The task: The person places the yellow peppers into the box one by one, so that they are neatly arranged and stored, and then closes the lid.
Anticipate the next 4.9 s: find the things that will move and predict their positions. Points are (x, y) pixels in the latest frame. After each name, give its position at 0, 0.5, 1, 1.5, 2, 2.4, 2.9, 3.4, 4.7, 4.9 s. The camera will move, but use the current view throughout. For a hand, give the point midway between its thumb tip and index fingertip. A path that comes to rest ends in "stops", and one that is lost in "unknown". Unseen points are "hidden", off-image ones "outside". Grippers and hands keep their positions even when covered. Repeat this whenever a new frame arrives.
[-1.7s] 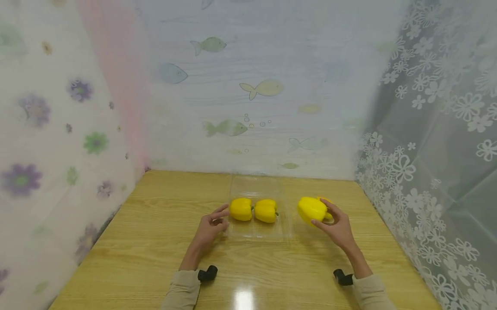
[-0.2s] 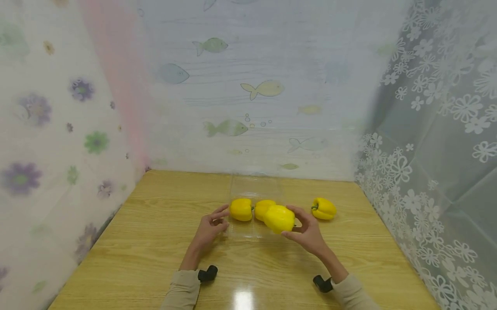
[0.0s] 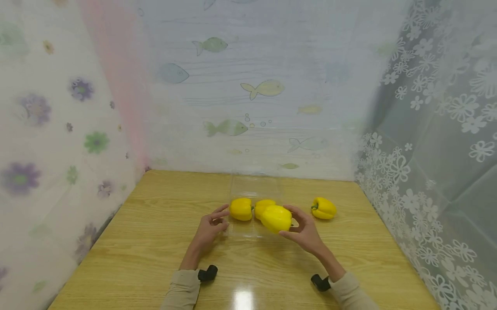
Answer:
large bright yellow bell pepper: (276, 219) (268, 216) (260, 217) (250, 218) (247, 217) (244, 221) stops
right hand: (279, 219) (271, 215) (262, 216) (254, 216) (251, 213) (248, 216) (247, 217) (246, 219) stops

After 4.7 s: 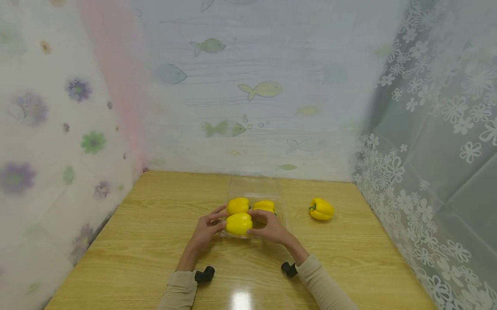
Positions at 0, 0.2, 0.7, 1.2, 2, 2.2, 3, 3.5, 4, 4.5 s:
right hand: (244, 223) (244, 223) (244, 221) (246, 219) (249, 218) (255, 214) (287, 201) (310, 194) (320, 201) (317, 205)

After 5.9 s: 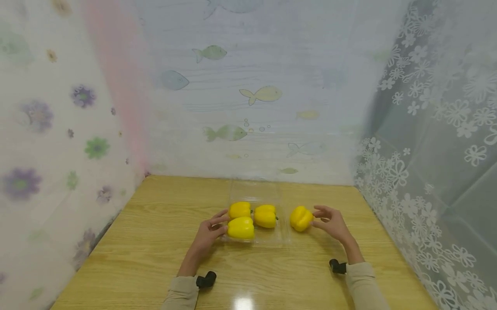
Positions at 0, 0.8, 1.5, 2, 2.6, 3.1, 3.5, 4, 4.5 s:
golden yellow bell pepper: (301, 219) (299, 219) (298, 219) (297, 219) (300, 218) (301, 216) (301, 211) stops
right hand: (310, 214) (301, 213) (295, 215) (295, 215) (298, 212) (300, 211) (300, 208) stops

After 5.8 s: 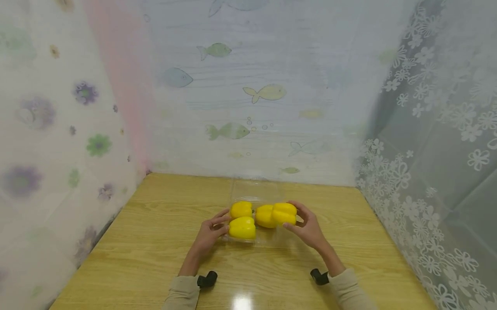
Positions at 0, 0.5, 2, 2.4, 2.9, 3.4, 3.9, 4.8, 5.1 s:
golden yellow bell pepper: (284, 214) (277, 218) (270, 227) (271, 226) (271, 228) stops
right hand: (283, 213) (276, 217) (270, 223) stops

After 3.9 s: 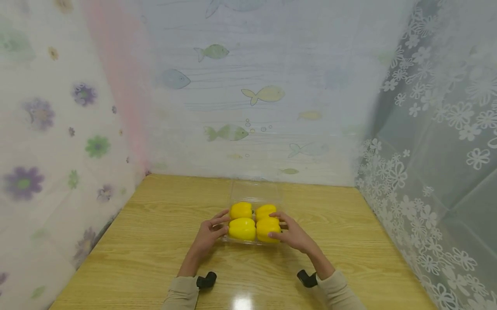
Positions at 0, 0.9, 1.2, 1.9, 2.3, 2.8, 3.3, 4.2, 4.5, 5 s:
right hand: (267, 224) (268, 222) (268, 222) (270, 222) (270, 223) (270, 224) (270, 223) (287, 204) (289, 202) (288, 195)

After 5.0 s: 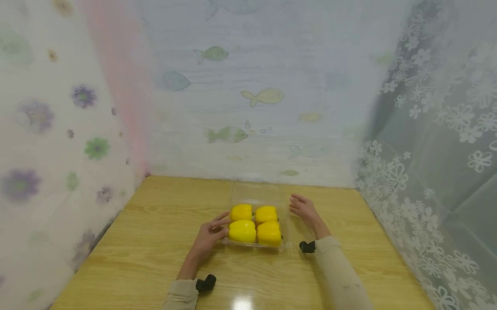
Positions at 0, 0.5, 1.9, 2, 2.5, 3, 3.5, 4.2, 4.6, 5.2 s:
left hand: (228, 225) (228, 225) (229, 226) (229, 226) (228, 225) (228, 226) (228, 226) (225, 221) stops
right hand: (288, 197) (282, 197) (284, 183) (284, 181) (284, 179) (286, 182) (288, 190) (289, 202) (285, 208) (286, 220)

